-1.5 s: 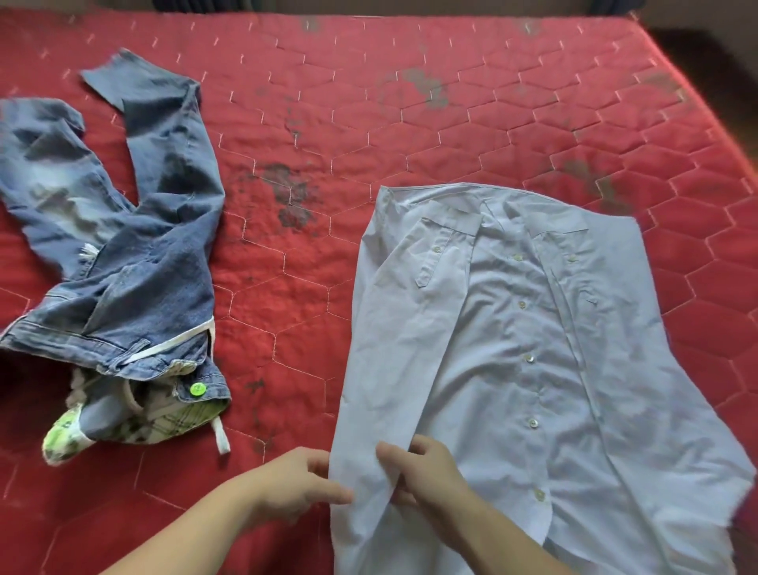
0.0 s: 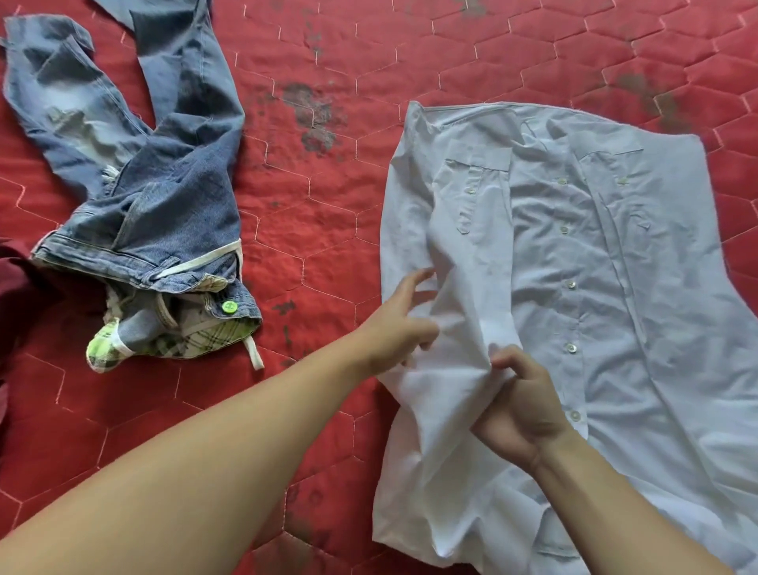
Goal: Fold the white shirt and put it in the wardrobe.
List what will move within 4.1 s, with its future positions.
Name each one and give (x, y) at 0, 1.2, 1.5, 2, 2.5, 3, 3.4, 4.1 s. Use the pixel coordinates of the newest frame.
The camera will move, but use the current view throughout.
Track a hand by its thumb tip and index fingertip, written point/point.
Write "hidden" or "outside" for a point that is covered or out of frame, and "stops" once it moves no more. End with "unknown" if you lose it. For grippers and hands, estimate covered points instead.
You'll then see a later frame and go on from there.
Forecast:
white button-up shirt: (563, 338) (544, 275) (544, 263) (547, 289) (565, 341) (588, 377) (633, 440) (620, 414)
left hand: (429, 337)/(439, 274) (410, 269)/(417, 273) (413, 267)/(412, 276) (397, 247)/(396, 259) (403, 396)/(394, 354) outside/(534, 534) outside (533, 447)/(521, 462)
right hand: (479, 359)/(430, 330) (479, 175)/(485, 184) (499, 124)/(497, 135) (411, 345)/(409, 314) (471, 506)/(457, 447) outside/(680, 544) outside (741, 493)/outside

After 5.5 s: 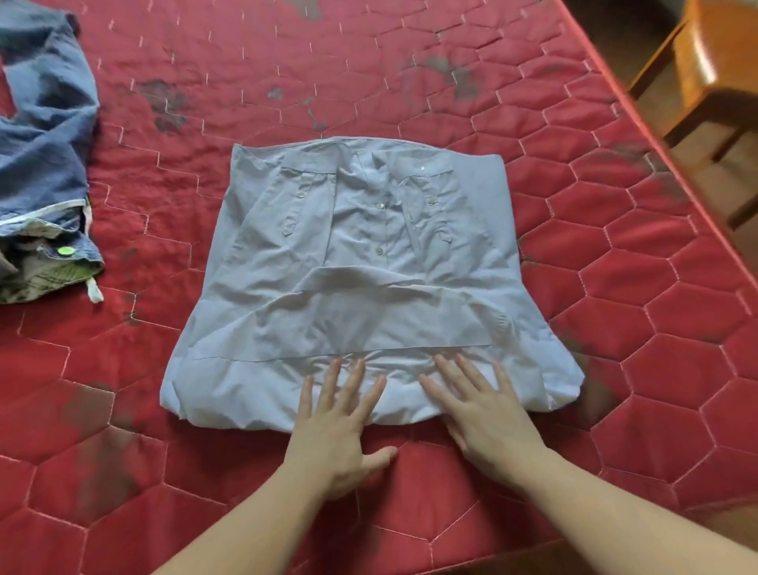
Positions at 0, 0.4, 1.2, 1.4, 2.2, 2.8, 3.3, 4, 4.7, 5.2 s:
white button-up shirt: (370, 285) (370, 285) (373, 274) (373, 262) (386, 301) (375, 311) (376, 325) (380, 327) (354, 315) (358, 318)
left hand: (396, 459)/(382, 384) (332, 422)/(369, 392) (414, 289)/(419, 272) (417, 290)/(419, 271) (369, 230)/(379, 229) (376, 296)/(405, 291) (302, 292)/(339, 291) (210, 302)/(239, 312) (192, 254)/(193, 259) (193, 265)/(184, 254)
right hand: (447, 421)/(429, 387) (501, 408)/(463, 384) (479, 187)/(495, 165) (457, 167)/(476, 169) (503, 274)/(492, 255) (466, 267)/(472, 268) (503, 322)/(496, 317) (436, 326)/(431, 326) (417, 292)/(409, 291) (303, 332)/(312, 343)

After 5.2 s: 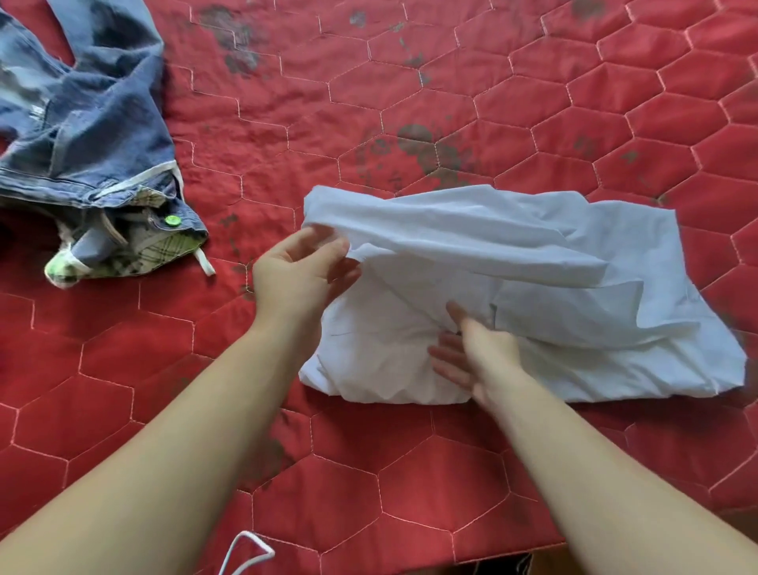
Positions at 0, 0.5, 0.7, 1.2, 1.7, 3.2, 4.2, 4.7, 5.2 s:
white button-up shirt: (509, 296) (505, 298) (507, 297) (512, 303) (509, 310) (502, 310) (568, 313) (622, 321) (605, 309)
left hand: (347, 243)/(337, 232) (312, 315)/(315, 312) (325, 319)/(314, 293) (335, 278)/(336, 276) (339, 345)/(352, 331) (342, 236)/(334, 253) (415, 198)/(412, 209) (582, 280)/(584, 255) (576, 304)/(552, 245)
right hand: (442, 309)/(446, 319) (511, 346)/(526, 351) (521, 317)/(531, 325) (551, 320)/(563, 339) (652, 310)/(646, 313) (382, 344)/(396, 297) (470, 361)/(457, 337) (709, 359)/(671, 348) (615, 326)/(608, 277)

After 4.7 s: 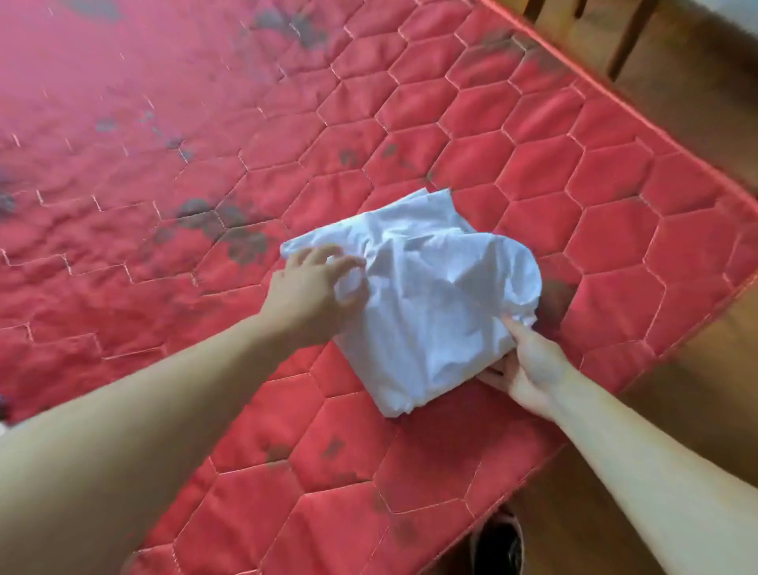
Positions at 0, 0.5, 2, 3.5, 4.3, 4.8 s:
white button-up shirt: (420, 302) (406, 297) (411, 281) (446, 307) (446, 355) (411, 284)
left hand: (365, 284)/(364, 258) (381, 303)/(347, 258) (380, 350)/(372, 332) (418, 227)/(388, 224) (375, 306)/(371, 340) (296, 241)/(321, 287)
right hand: (498, 302)/(476, 303) (405, 313)/(400, 266) (389, 327)/(384, 292) (476, 338)/(491, 331) (503, 319)/(522, 347) (516, 199)/(509, 239)

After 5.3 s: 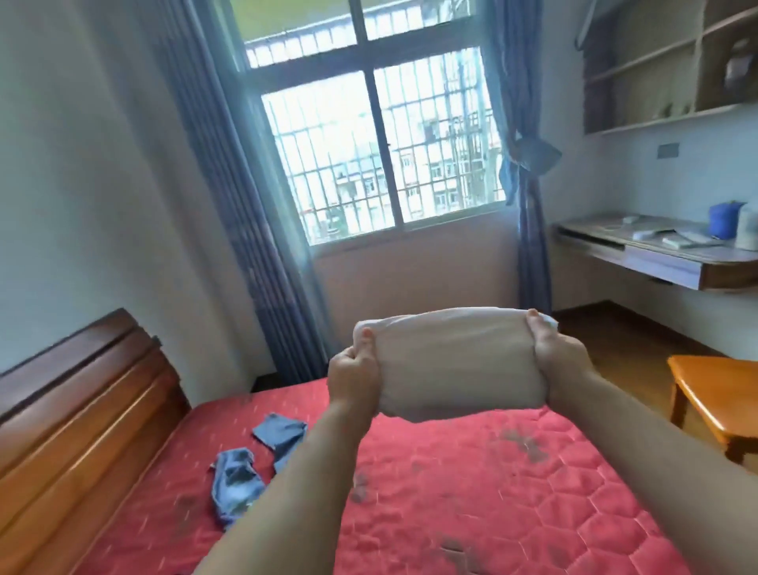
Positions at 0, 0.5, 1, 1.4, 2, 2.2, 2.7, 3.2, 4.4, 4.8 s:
white button-up shirt: (454, 363) (204, 536) hidden hidden hidden hidden hidden hidden hidden hidden
left hand: (365, 329)/(382, 365) outside unknown
right hand: (525, 306)/(518, 333) (314, 345)/(311, 400) unknown

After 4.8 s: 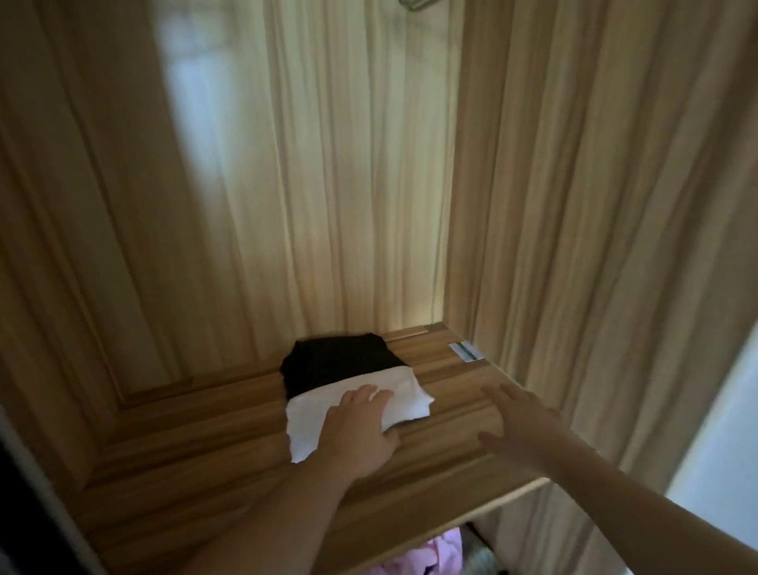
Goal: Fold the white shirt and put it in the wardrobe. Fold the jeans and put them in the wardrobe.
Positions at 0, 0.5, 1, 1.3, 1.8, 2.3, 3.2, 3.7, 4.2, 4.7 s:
white button-up shirt: (353, 405) (317, 441) hidden hidden hidden hidden hidden hidden hidden hidden
left hand: (395, 423)/(391, 383) outside unknown
right hand: (470, 429)/(480, 380) outside unknown

